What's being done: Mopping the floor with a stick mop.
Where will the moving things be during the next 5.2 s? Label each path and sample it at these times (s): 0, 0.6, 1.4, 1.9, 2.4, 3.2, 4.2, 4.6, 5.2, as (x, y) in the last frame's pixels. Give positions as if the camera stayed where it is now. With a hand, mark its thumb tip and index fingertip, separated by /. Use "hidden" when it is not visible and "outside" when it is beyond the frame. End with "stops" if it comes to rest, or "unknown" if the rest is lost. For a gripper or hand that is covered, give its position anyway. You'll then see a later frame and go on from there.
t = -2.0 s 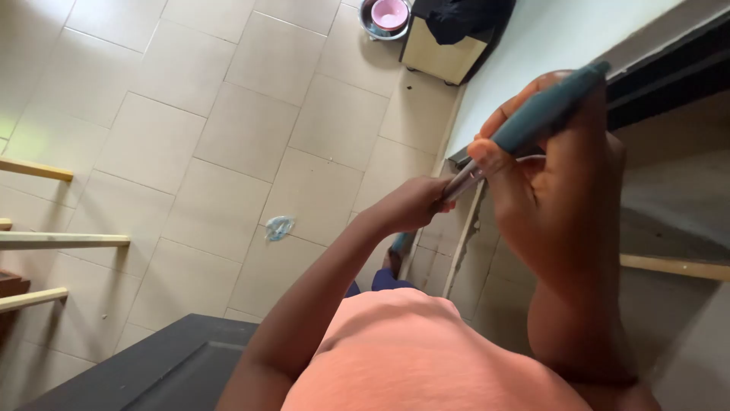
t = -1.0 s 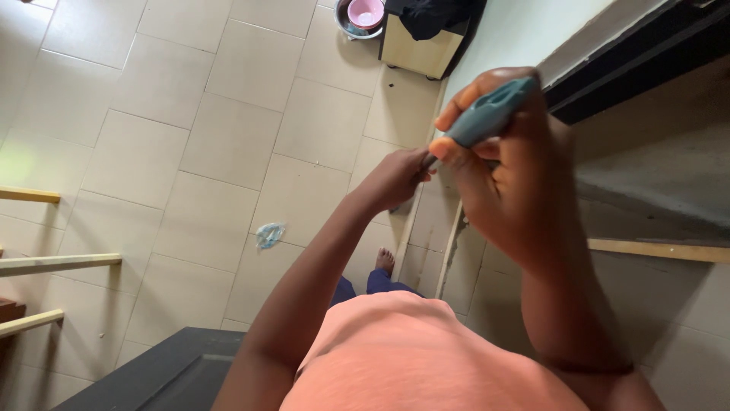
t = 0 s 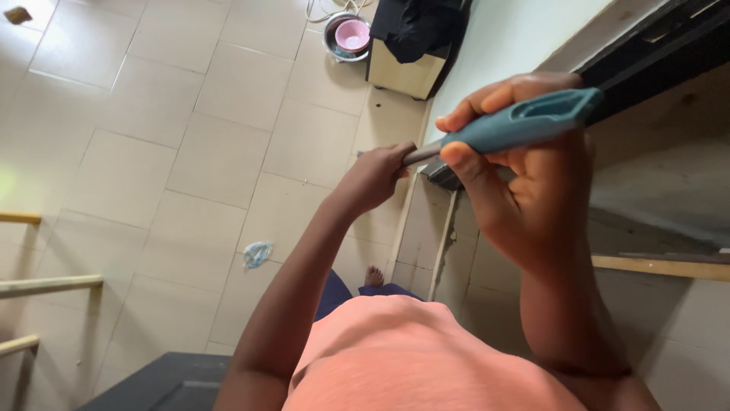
stick mop with teal grip and metal pole: (424, 153) (360, 144) (395, 206) (414, 228) (387, 255) (364, 258) (350, 295) (360, 305) (351, 316)
left hand: (407, 171)/(409, 160) (364, 171)/(371, 158) (374, 200)/(385, 201) (398, 200)/(416, 205) (380, 220)/(398, 234) (370, 230)/(384, 242) (355, 250)/(377, 275) (361, 237)/(385, 268) (349, 245)/(368, 273)
right hand: (445, 148)/(482, 108) (325, 102)/(362, 81) (398, 210)/(445, 219) (420, 257)/(476, 295) (378, 273)/(422, 306) (332, 271)/(349, 331) (302, 326)/(307, 339) (331, 368)/(340, 374) outside

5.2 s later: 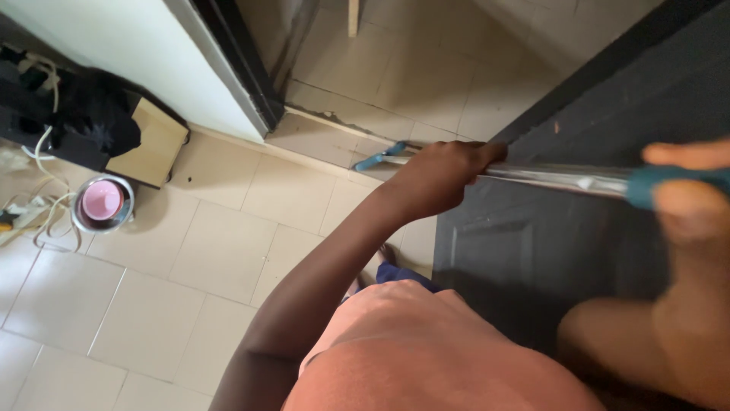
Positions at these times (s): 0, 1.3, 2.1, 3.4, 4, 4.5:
stick mop with teal grip and metal pole: (547, 176) (534, 179) (521, 191) (481, 185) (510, 187) (426, 166)
left hand: (463, 176)/(498, 157) (478, 171)/(507, 162) (466, 182)/(493, 169) (453, 178)/(470, 167) (452, 191)/(479, 175) (409, 176)/(412, 167)
right hand: (676, 208)/(675, 198) (637, 225)/(700, 221) (571, 223)/(629, 225) (469, 199)/(526, 185) (606, 209)/(616, 199) (455, 163)/(505, 151)

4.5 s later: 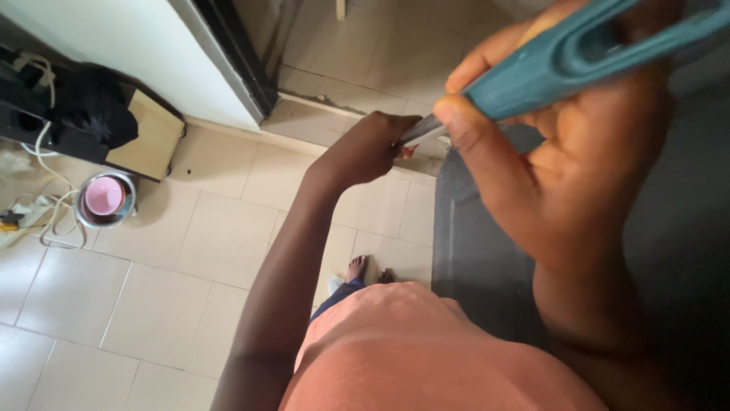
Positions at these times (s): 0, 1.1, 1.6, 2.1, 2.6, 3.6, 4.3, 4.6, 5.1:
stick mop with teal grip and metal pole: (424, 129) (431, 178) (439, 198) (402, 177) (348, 183) (344, 174) (426, 147) (456, 142) (434, 136)
left hand: (408, 148)/(411, 140) (393, 201)/(411, 197) (440, 207)/(445, 200) (407, 192)/(407, 179) (359, 192)/(356, 184) (357, 181)/(353, 161) (398, 182)/(396, 170) (433, 156)/(429, 142) (422, 149)/(421, 141)
right hand: (451, 102)/(502, 81) (473, 169)/(507, 152) (424, 153)/(480, 143) (388, 147)/(421, 121) (311, 161)/(329, 129) (301, 162)/(325, 121) (466, 109)/(499, 47) (484, 118)/(534, 51) (442, 131)/(471, 85)

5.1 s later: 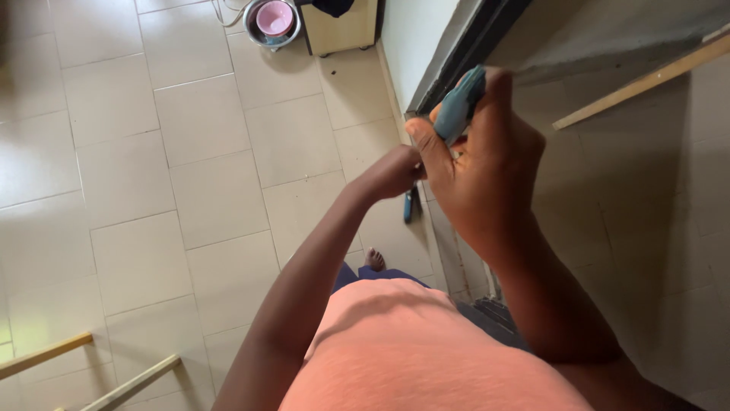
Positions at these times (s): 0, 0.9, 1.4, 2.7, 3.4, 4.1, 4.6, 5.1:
stick mop with teal grip and metal pole: (428, 158) (402, 129) (386, 146) (371, 151) (380, 147) (453, 130) (470, 105) (456, 66)
left hand: (423, 175)/(429, 171) (388, 145)/(394, 133) (378, 164)/(386, 157) (351, 172)/(356, 166) (369, 167)/(375, 160) (439, 161)/(446, 147) (455, 138)/(464, 127) (443, 93)/(454, 73)
right hand: (409, 118)/(457, 109) (401, 115)/(446, 76) (378, 112)/(414, 89) (378, 119)/(425, 88) (373, 107)/(408, 77) (464, 73)/(529, 21) (479, 22)/outside outside

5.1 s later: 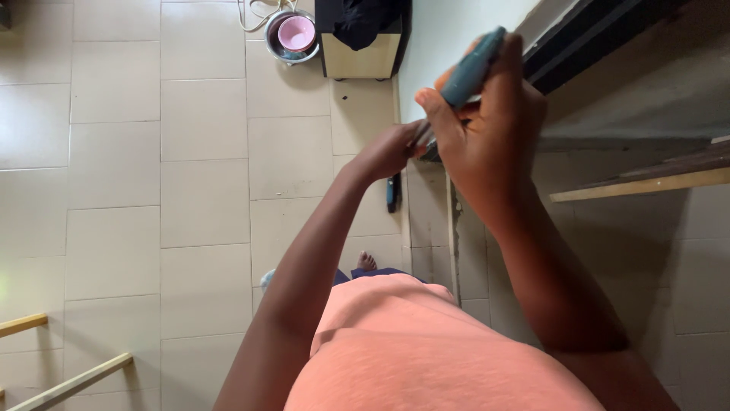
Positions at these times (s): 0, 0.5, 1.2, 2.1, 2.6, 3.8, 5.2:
stick mop with teal grip and metal pole: (424, 134) (430, 126) (429, 116) (382, 120) (372, 130) (451, 80) (469, 23)
left hand: (418, 148)/(431, 131) (424, 140)/(431, 131) (413, 142)/(417, 133) (358, 153)/(365, 144) (366, 158)/(372, 147) (437, 116)/(440, 114) (446, 77)/(451, 60)
right hand: (425, 89)/(466, 65) (428, 70)/(479, 34) (429, 66)/(480, 28) (399, 78)/(461, 15) (353, 84)/(395, 42) (455, 0)/outside outside

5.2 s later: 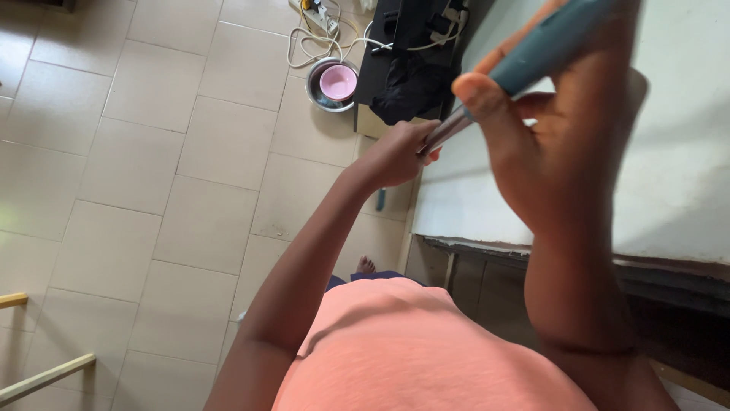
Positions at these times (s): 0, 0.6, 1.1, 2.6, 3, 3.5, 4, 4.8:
stick mop with teal grip and metal pole: (448, 128) (382, 115) (382, 110) (310, 160) (318, 176) (325, 177) (386, 200) (426, 260)
left hand: (431, 157)/(439, 143) (388, 122)/(395, 108) (383, 134)/(382, 127) (321, 176)/(326, 173) (335, 186)/(343, 182) (329, 191)/(335, 191) (385, 208)/(391, 199) (408, 255)/(411, 255)
right hand: (464, 76)/(531, 29) (349, 64)/(377, 34) (348, 78)/(363, 24) (265, 137)/(286, 112) (272, 172)/(289, 139) (285, 159)/(317, 124) (366, 226)/(382, 192) (437, 281)/(471, 248)

